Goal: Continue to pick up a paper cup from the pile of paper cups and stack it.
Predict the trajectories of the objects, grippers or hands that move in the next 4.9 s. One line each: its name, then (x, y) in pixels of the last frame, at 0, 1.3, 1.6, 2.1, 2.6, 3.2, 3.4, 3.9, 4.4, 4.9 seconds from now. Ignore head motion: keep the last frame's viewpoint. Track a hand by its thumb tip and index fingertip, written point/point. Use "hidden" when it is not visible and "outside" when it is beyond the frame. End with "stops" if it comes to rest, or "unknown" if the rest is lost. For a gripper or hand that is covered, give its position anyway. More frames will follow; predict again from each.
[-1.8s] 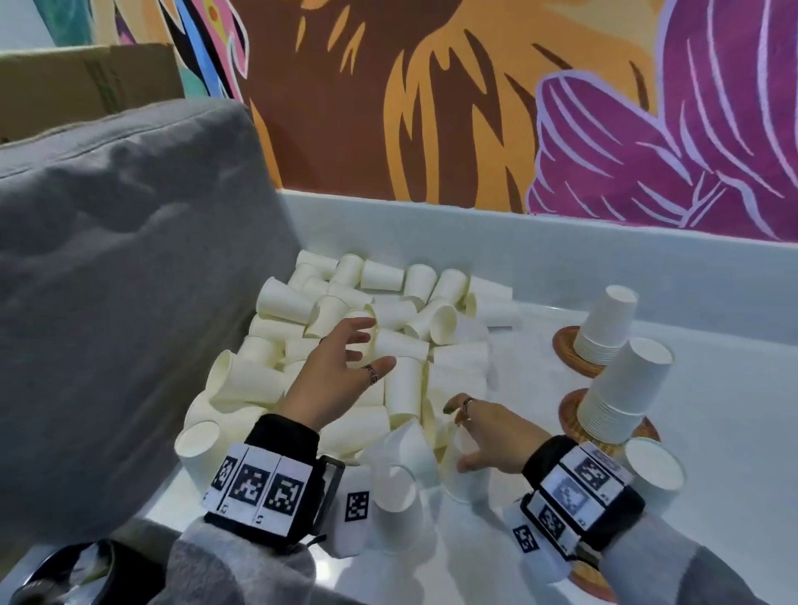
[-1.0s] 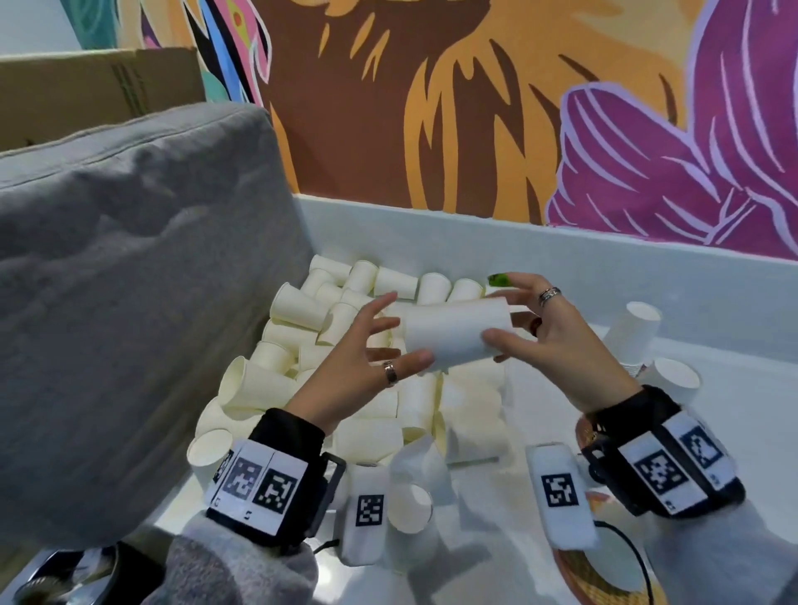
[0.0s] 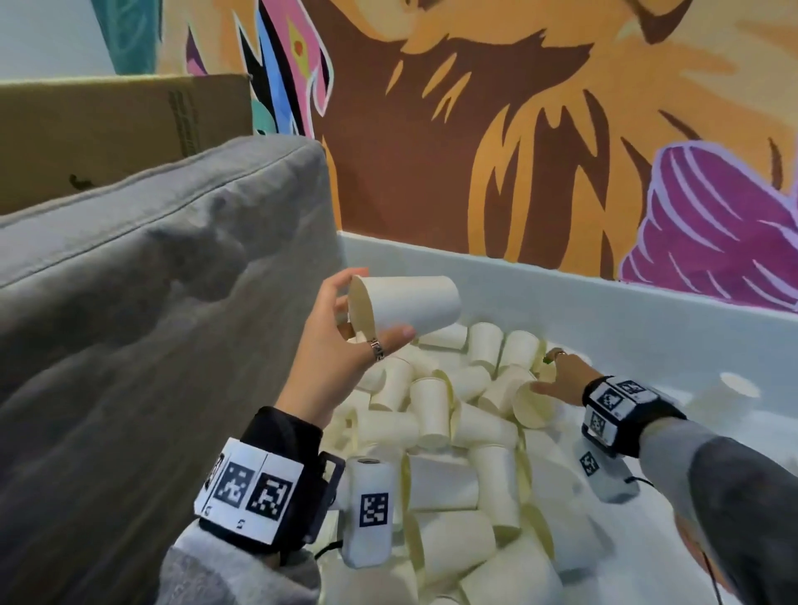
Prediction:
white paper cup: (405, 306) (405, 255) (401, 242) (388, 241) (403, 256) (428, 271) (401, 269) (405, 276) (419, 285) (418, 275)
white paper cup: (541, 404) (512, 279) (466, 285) (448, 294) (477, 264) (442, 270) (409, 268) (413, 276) (427, 285) (426, 275)
white paper cup: hidden hidden hidden hidden hidden hidden hidden hidden (546, 360) (565, 337)
left hand: (415, 332)/(371, 270) (407, 263)/(371, 253) (399, 247)/(390, 257) (378, 246)/(396, 259) (405, 269)/(359, 235) (445, 284)/(397, 233) (413, 276)/(363, 229) (417, 278)/(373, 237) (431, 286)/(388, 246) (422, 276)/(379, 242)
right hand: (526, 383)/(549, 360) (532, 266)/(529, 244) (493, 247)/(484, 229) (437, 337)/(442, 236) (469, 312)/(480, 212) (448, 276)/(450, 193) (491, 227)/(492, 213) (540, 335)/(549, 319) (551, 375)/(559, 347) (571, 319)/(577, 305)

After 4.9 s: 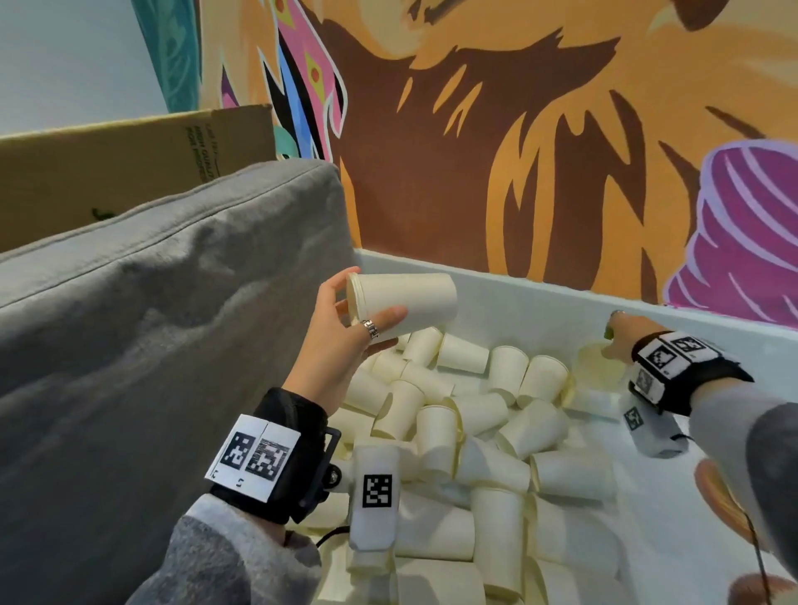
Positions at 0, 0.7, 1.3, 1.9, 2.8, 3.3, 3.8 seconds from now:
white paper cup: (399, 303) (360, 244) (364, 255) hidden hidden hidden hidden
white paper cup: (407, 303) (364, 240) (370, 251) hidden hidden hidden hidden
white paper cup: (598, 368) (423, 281) (441, 295) (417, 283) (418, 258) (369, 268) (379, 277)
left hand: (399, 305)/(360, 267) (335, 240)/(353, 250) (347, 249)/(357, 247) (431, 280)/(388, 217) (419, 305)/(401, 265) (378, 302)/(361, 276) (386, 310)/(359, 279)
right hand: (601, 349)/(611, 333) (444, 261)/(444, 229) (422, 323)/(460, 212) (413, 327)/(399, 197) (508, 242)/(501, 254) (484, 419)/(472, 369) (490, 427)/(458, 376)

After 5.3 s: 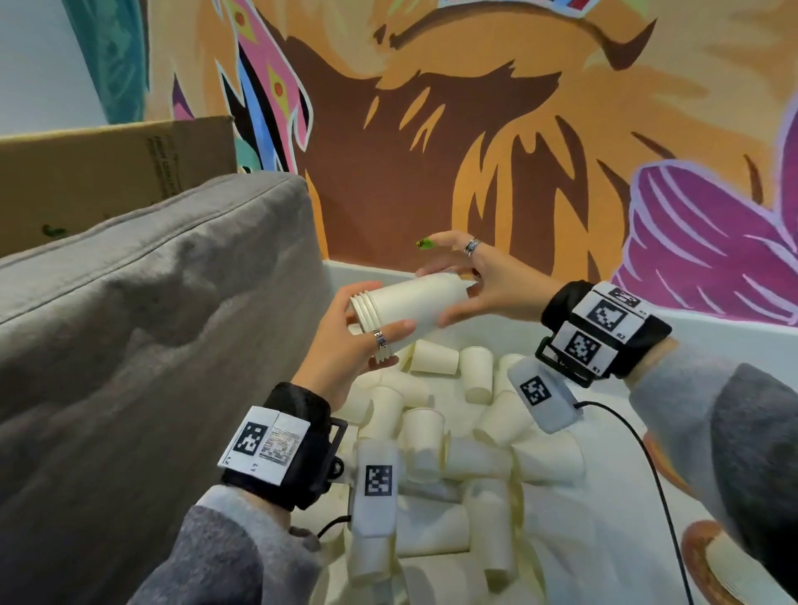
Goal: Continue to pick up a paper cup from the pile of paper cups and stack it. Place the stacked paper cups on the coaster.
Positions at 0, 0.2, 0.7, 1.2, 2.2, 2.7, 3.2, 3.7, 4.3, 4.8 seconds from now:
white paper cup: (414, 306) (402, 296) (411, 297) (394, 291) (386, 275) hidden hidden hidden hidden hidden
white paper cup: (504, 420) (504, 420) (505, 420) (498, 371) (445, 272) (517, 311) outside outside outside (747, 412)
left hand: (411, 322)/(384, 286) (405, 312)/(375, 281) (410, 312)/(380, 281) (396, 310)/(360, 282) (416, 285)/(388, 231) (508, 317)/(486, 259) outside/(703, 301) outside outside/(769, 347) (743, 434)/(711, 391)
right hand: (432, 318)/(422, 250) (482, 297)/(490, 292) (514, 407)/(524, 391) (508, 345)/(507, 338) (446, 314)/(426, 218) (508, 348)/(500, 236) outside outside outside (734, 425)/(732, 384)

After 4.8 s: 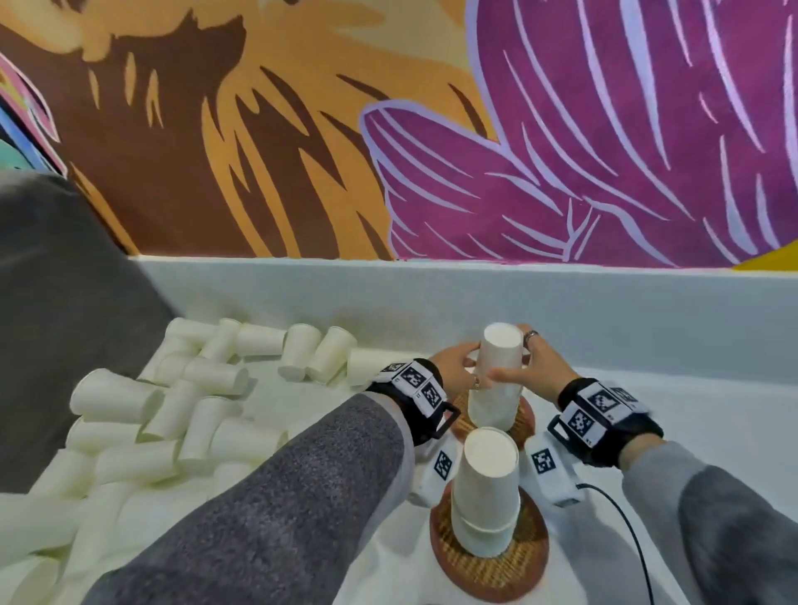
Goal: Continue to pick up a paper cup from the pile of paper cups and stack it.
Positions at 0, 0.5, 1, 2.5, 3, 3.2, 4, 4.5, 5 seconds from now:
white paper cup: (318, 432) (318, 432) (318, 432) (290, 384) (177, 344) (163, 347) (152, 357) (146, 344) (152, 345)
white paper cup: (372, 367) (372, 367) (372, 367) (372, 367) (372, 367) (372, 367) (297, 360) (142, 325) hidden
left hand: (485, 383)/(477, 342) (440, 356)/(415, 312) (286, 307)/(270, 263) (200, 386)/(208, 356) (195, 356)/(185, 310) (181, 356)/(170, 314) (169, 367)/(153, 320) (167, 355)/(147, 310) (171, 355)/(148, 311)
right hand: (485, 374)/(498, 332) (493, 283)/(516, 255) (280, 215)/(318, 172) (319, 366)/(314, 351) (234, 282)/(245, 297) (319, 346)/(322, 337) (263, 329)/(265, 327) (127, 307)/(124, 312) (321, 325)/(333, 317)

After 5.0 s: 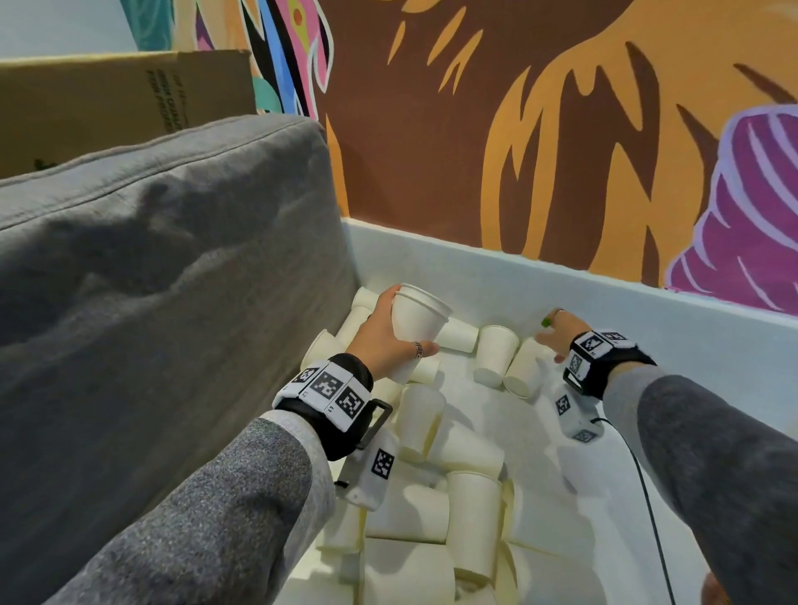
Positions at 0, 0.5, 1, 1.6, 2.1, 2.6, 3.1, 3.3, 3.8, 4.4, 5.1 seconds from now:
white paper cup: (414, 327) (422, 329) (421, 322) (393, 317) (399, 310) (404, 312) (389, 289) (373, 305) (354, 311) (362, 316) (358, 321)
white paper cup: (529, 368) (533, 361) (449, 248) hidden hidden hidden hidden hidden hidden hidden hidden
white paper cup: (495, 355) (495, 355) (495, 355) (495, 355) (492, 356) (481, 279) (391, 263) hidden hidden hidden hidden
white paper cup: (418, 418) (418, 418) (418, 418) (418, 418) (418, 418) (418, 418) (418, 418) (418, 418) (418, 418) (433, 258) hidden
left hand: (435, 343)/(406, 288) (442, 345)/(414, 293) (443, 334)/(414, 289) (423, 326)/(386, 265) (424, 324)/(386, 261) (430, 326)/(390, 261) (418, 303)/(372, 236) (407, 316)/(367, 241) (393, 318)/(346, 249) (398, 326)/(353, 252) (402, 323)/(367, 253)
right hand: (536, 335)/(545, 329) (536, 343)/(542, 331) (480, 214)/(471, 210) (498, 300)/(504, 301) (504, 346)/(507, 328) (507, 259)/(504, 249) (419, 244)/(403, 241) (417, 243)/(404, 244) (425, 398)/(425, 380) (468, 239)/(467, 226) (433, 278)/(440, 276)

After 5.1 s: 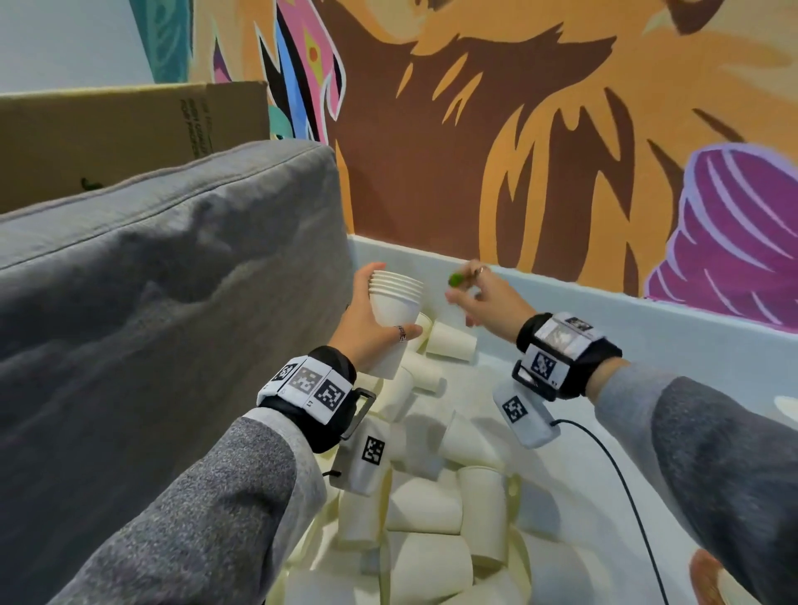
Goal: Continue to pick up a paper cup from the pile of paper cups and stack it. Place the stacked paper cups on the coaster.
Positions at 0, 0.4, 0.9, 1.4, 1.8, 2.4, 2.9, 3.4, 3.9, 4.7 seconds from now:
white paper cup: (391, 322) (373, 324) (371, 324) (450, 341) (788, 421) outside outside outside outside outside
white paper cup: (475, 443) (467, 448) (461, 267) (513, 235) outside hidden hidden hidden hidden hidden
left hand: (419, 328)/(385, 265) (404, 328)/(366, 264) (406, 331)/(368, 260) (497, 339)/(455, 239) outside/(684, 224) outside outside outside (783, 426)/(743, 397) (671, 350)/(625, 320)
right hand: (444, 287)/(450, 286) (461, 437)/(438, 414) (484, 253)/(483, 241) (559, 180)/(547, 171) outside/(789, 278) outside outside outside (781, 433)/outside (771, 322)/(756, 303)

